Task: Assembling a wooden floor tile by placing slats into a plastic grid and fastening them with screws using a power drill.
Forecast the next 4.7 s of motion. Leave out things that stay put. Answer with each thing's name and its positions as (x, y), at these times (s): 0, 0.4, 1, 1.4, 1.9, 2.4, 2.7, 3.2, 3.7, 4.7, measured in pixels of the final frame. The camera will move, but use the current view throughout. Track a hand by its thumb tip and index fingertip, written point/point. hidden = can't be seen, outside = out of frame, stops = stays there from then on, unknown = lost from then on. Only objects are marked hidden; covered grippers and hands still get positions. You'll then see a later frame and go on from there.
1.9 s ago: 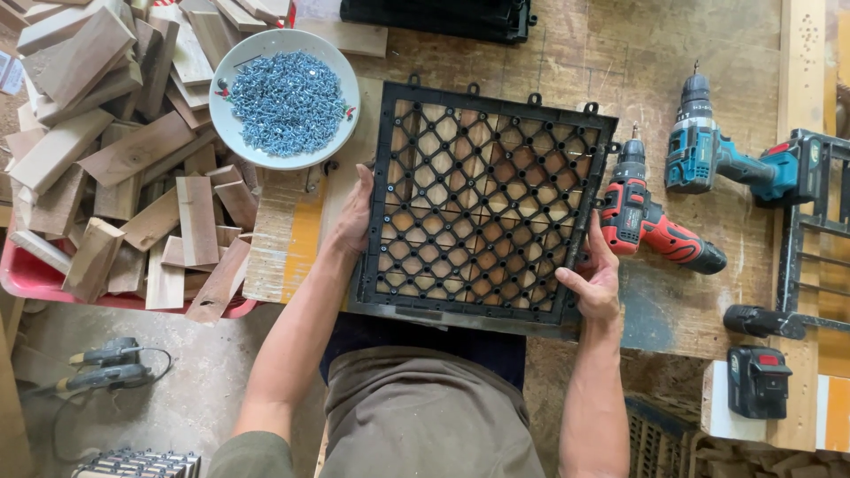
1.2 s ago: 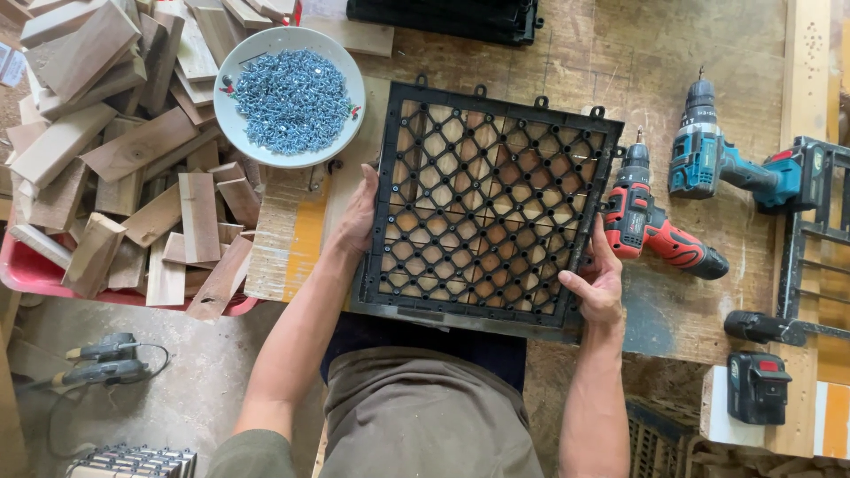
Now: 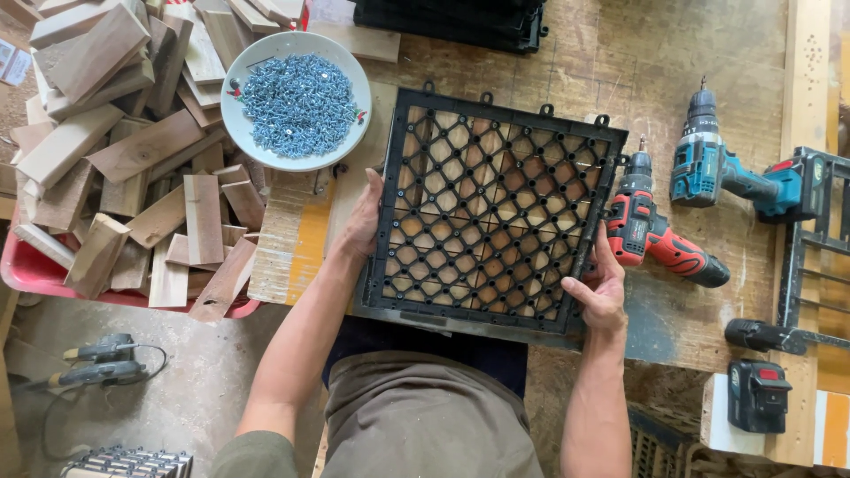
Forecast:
wooden slat tile with black plastic grid backing: (491, 214) (490, 214) (490, 212) (489, 214) (488, 214) (487, 213) (534, 128) (482, 188) (483, 200) (470, 206)
left hand: (373, 157)/(414, 176) (378, 164)/(418, 169) (385, 170)/(412, 180) (385, 170)/(416, 182) (384, 168)/(416, 175) (424, 174)/(422, 176) (407, 108)/(422, 119) (387, 207)/(377, 148) (387, 189)/(383, 153) (344, 176)/(355, 146)
right hand: (569, 279)/(606, 220) (567, 279)/(605, 220) (567, 278)/(604, 219) (566, 279)/(604, 221) (570, 276)/(608, 219) (577, 251)/(603, 209) (632, 196)/(653, 164) (577, 210)/(601, 167) (572, 225)/(593, 191) (588, 246)/(633, 205)

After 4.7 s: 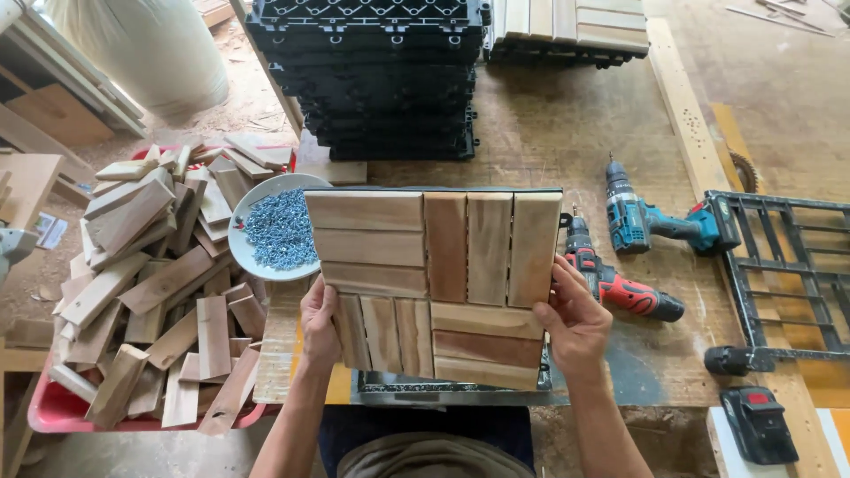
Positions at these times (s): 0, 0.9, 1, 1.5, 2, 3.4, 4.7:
wooden slat tile with black plastic grid backing: (434, 289) (462, 280) (463, 280) (446, 300) (481, 279) (545, 196) (581, 0)
left hand: (330, 283)/(337, 258) (371, 270)/(381, 253) (367, 273)/(375, 255) (353, 275)/(353, 303) (401, 283)/(383, 242) (480, 204)/(473, 196) (553, 66)/(532, 41)
right hand: (536, 306)/(560, 266) (552, 282)/(559, 255) (553, 285)/(561, 258) (544, 308)/(561, 252) (561, 323)/(586, 269) (639, 241)/(634, 208) (605, 57)/(634, 33)

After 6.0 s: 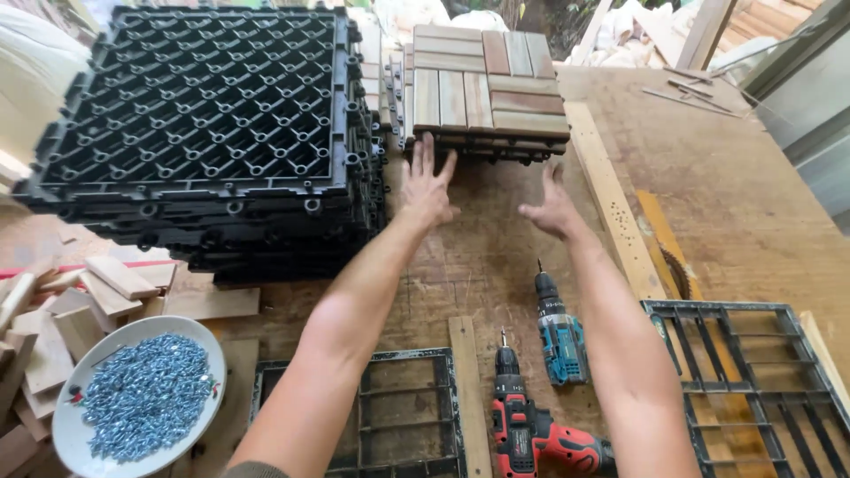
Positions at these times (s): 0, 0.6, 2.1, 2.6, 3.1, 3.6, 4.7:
square metal jig frame: (361, 428) (377, 423) (602, 275) (582, 260) (571, 255) (580, 262) (580, 262)
square metal jig frame: (746, 388) (746, 388) (746, 388) (746, 388) (746, 388) (751, 381) (466, 423)
left hand: (461, 213)/(452, 153) (304, 471)/(266, 421) (556, 269)/(539, 258) (535, 243)/(523, 235) (547, 269)/(531, 235) (702, 435)/(700, 399) outside
right hand: (520, 213)/(549, 164) (431, 468)/(448, 419) (712, 300)/(714, 282) (674, 283)/(676, 265) (672, 302)/(680, 283) (756, 432)/(798, 419) outside

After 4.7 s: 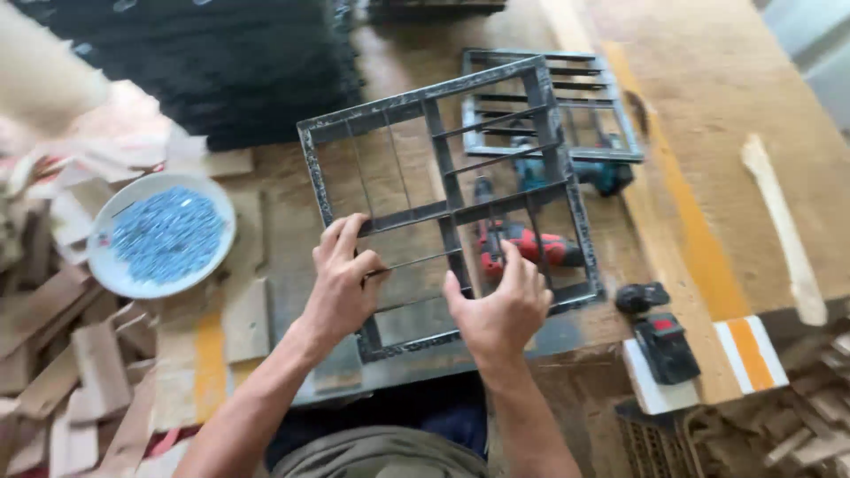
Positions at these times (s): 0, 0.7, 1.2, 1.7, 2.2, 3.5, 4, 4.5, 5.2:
square metal jig frame: (550, 104) (550, 104) (550, 104) (549, 104) (557, 118) (724, 272) (682, 264) stops
square metal jig frame: (449, 212) (351, 269) (358, 263) (362, 265) (362, 265) (362, 265) (366, 255) stops
left hand: (387, 269)/(380, 271) (300, 313)/(294, 313) (315, 303)/(302, 300) (466, 151)/(446, 140) (495, 163)/(486, 174) (679, 316)/(650, 312) (337, 263)/(323, 235) (327, 270)/(321, 252) (324, 264)/(321, 250)
right hand: (453, 280)/(504, 241) (359, 321)/(390, 293) (412, 274)/(426, 250) (606, 135)/(627, 139) (648, 143)/(651, 159) (718, 242)/(734, 220) (388, 258)/(387, 225) (391, 273)/(386, 247) (391, 259)/(382, 248)

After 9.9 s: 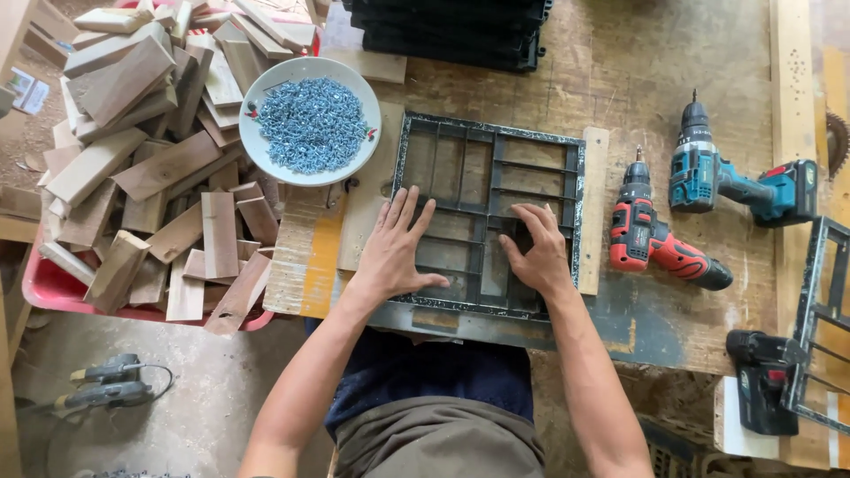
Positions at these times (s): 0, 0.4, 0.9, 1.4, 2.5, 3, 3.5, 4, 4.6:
left hand: (448, 288)/(433, 204) (432, 272)/(423, 233) (416, 283)/(407, 246) (388, 263)/(400, 251) (441, 208)/(421, 165) (441, 208)/(423, 165) (442, 207)/(423, 164) (423, 210)/(419, 185) (422, 211)/(419, 187)
right hand: (503, 236)/(511, 207) (510, 285)/(510, 269) (481, 286)/(482, 266) (467, 276)/(474, 275) (484, 162)/(479, 130) (509, 169)/(508, 139) (530, 182)/(528, 156) (544, 198)/(546, 177) (502, 229)/(494, 216)

